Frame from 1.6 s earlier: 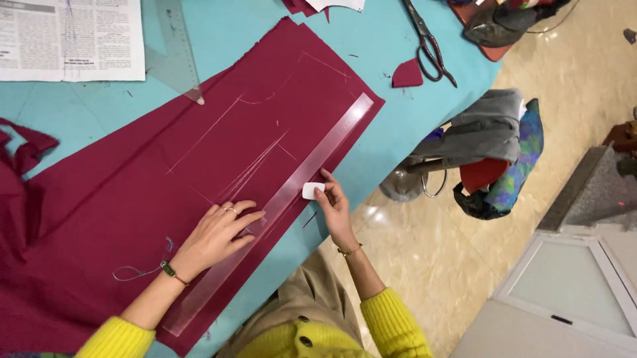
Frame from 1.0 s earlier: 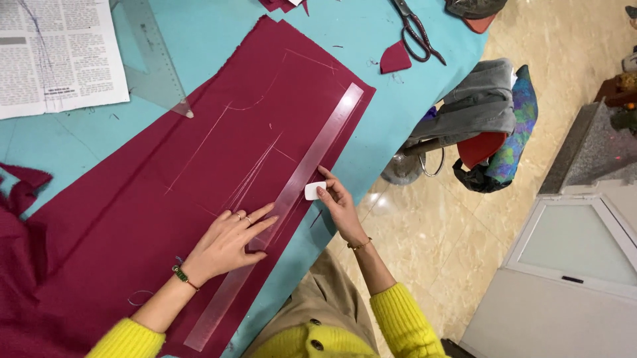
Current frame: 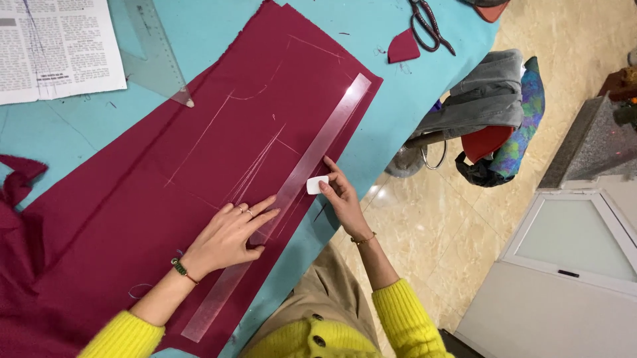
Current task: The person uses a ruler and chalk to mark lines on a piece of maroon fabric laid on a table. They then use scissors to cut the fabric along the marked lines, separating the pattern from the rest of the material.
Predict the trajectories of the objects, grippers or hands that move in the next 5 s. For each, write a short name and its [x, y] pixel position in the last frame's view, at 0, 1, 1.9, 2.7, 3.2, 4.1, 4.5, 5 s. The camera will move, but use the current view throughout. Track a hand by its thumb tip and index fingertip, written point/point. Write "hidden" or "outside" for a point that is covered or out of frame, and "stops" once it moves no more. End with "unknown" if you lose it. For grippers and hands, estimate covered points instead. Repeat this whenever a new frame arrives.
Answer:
white tailor's chalk: [317, 185] [363, 134] [349, 131] [331, 163] [305, 207] [316, 190] [293, 224] [320, 196]
left hand: [259, 251]/[278, 212] [302, 173]/[313, 159] [309, 161]/[338, 124] [279, 209]/[312, 164] [275, 216]/[310, 167] [274, 224]/[314, 170] [273, 224]/[317, 168] [283, 208]/[318, 157]
right hand: [320, 182]/[318, 184] [367, 135]/[368, 134] [349, 128]/[355, 123] [334, 163]/[337, 156] [305, 209]/[308, 200] [318, 190]/[322, 183] [292, 228]/[292, 221] [320, 200]/[324, 190]

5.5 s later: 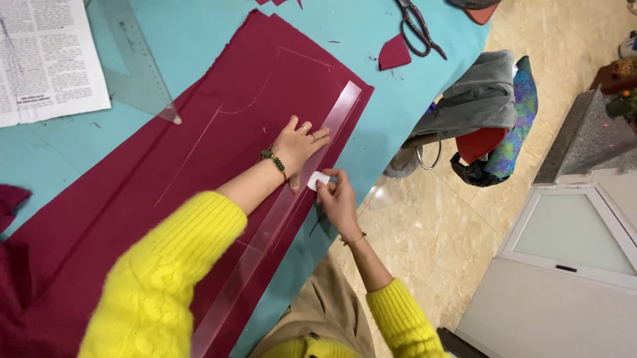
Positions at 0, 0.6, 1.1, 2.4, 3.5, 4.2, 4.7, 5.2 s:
long clear straight ruler: [278, 216] [275, 212] [282, 224] [278, 244] [240, 9] outside stops
white tailor's chalk: [318, 181] [365, 97] [285, 252] [328, 180] [350, 21] [343, 20] stops
large black tailor's scissors: [414, 21] [414, 21] [414, 21] [414, 21] [414, 21] outside outside [446, 95]
left hand: [289, 187]/[330, 138] [290, 172]/[333, 140] [302, 155]/[335, 141] [274, 230]/[269, 235] [276, 238]/[255, 241] [284, 241]/[267, 243] [339, 187]/[323, 181] [383, 138]/[367, 117]
right hand: [319, 182]/[322, 173] [367, 97]/[371, 89] [284, 250]/[278, 240] [330, 178]/[334, 174] [352, 19]/[351, 22] [413, 16]/outside [423, 31]/[431, 13] [464, 101]/[421, 106]

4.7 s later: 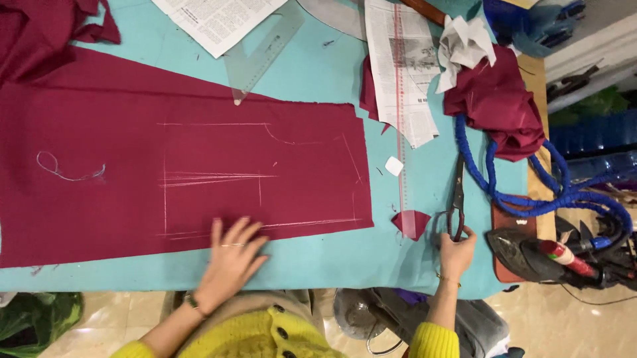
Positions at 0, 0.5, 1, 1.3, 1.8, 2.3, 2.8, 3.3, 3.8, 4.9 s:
large black tailor's scissors: [457, 202] [407, 280] [384, 286] [378, 274] [376, 268] [376, 270] [377, 269] [375, 260] [373, 255] [363, 234]
left hand: [268, 257]/[264, 239] [337, 264]/[344, 238] [344, 265]/[347, 233] [341, 264]/[345, 232] [346, 264]/[348, 232] [345, 264]/[349, 231] [345, 264]/[349, 231] [345, 265]/[349, 232] [344, 264]/[348, 232] [338, 249]/[340, 217]
right hand: [445, 235]/[462, 231] [411, 304]/[386, 275] [387, 312]/[374, 299] [370, 301]/[367, 281] [368, 296]/[363, 274] [369, 293]/[362, 272] [367, 289]/[351, 280] [364, 283]/[356, 266] [362, 278]/[360, 265] [351, 261]/[335, 268]

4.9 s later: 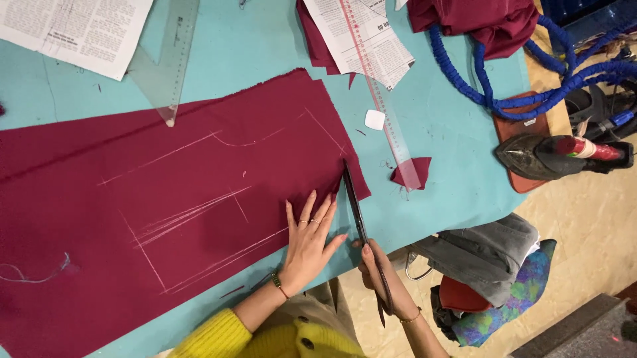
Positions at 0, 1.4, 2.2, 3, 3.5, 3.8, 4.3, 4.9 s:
large black tailor's scissors: [362, 237] [334, 222] [328, 217] [342, 223] [382, 211] [387, 196] [385, 185] [381, 182]
left hand: [346, 235]/[336, 202] [326, 227]/[324, 197] [317, 221]/[319, 196] [332, 228]/[332, 202] [348, 223]/[345, 208] [343, 208]/[337, 197] stops
right hand: [363, 245]/[349, 254] [331, 226]/[325, 247] [326, 217]/[314, 242] [350, 221]/[323, 239] [400, 220]/[375, 209] [392, 205]/[372, 200] [386, 193]/[370, 194] [381, 188]/[369, 195]

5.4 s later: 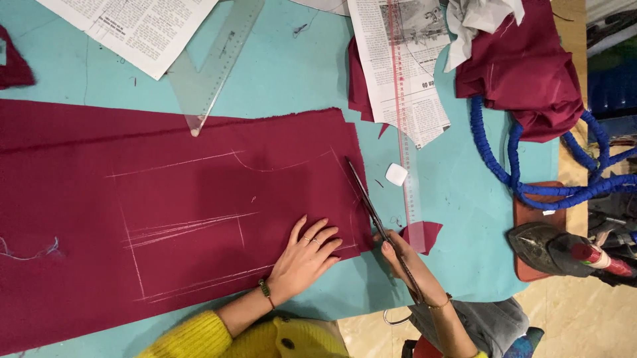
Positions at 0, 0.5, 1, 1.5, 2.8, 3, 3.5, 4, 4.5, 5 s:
large black tailor's scissors: [383, 233] [377, 219] [377, 215] [374, 209] [364, 180] [373, 199] [300, 322] outside outside outside
maroon fabric offcut strip: hidden hidden hidden hidden [347, 146] [353, 171] [339, 182] stops
left hand: [339, 258]/[340, 241] [339, 257]/[340, 240] [340, 257]/[340, 240] [340, 256]/[339, 239] [342, 258]/[340, 240] [341, 264]/[342, 244] [230, 323]/[235, 308] [122, 352]/[141, 339] [86, 339]/[133, 311] [84, 332]/[133, 311]
right hand: [381, 242]/[370, 244] [375, 232]/[368, 235] [374, 227]/[368, 235] [371, 218]/[369, 232] [362, 186]/[359, 204] [374, 209]/[362, 214] [307, 342]/[301, 308] outside outside outside

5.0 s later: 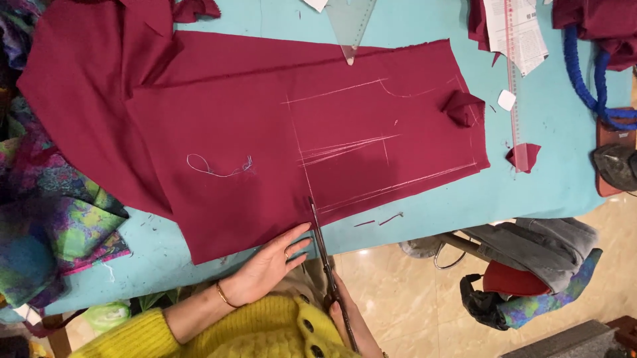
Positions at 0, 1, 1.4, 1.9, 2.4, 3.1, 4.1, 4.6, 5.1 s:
large black tailor's scissors: [328, 272] [327, 266] [325, 256] [323, 242] [320, 230] [315, 212] [302, 173] [299, 158] [294, 136]
left hand: [291, 234]/[308, 224] [290, 232]/[309, 226] [289, 231]/[309, 226] [289, 229]/[310, 230] [267, 160]/[264, 128] [262, 138]/[249, 103] [261, 136]/[242, 100] [264, 136]/[244, 101] [265, 139]/[245, 102]
right hand: [331, 296]/[328, 268] [330, 285]/[319, 268] [327, 273]/[315, 273] [324, 254]/[315, 266] [320, 241]/[311, 252] [312, 220]/[306, 237] [298, 181]/[293, 201] [295, 158]/[286, 181] [293, 134]/[283, 161]

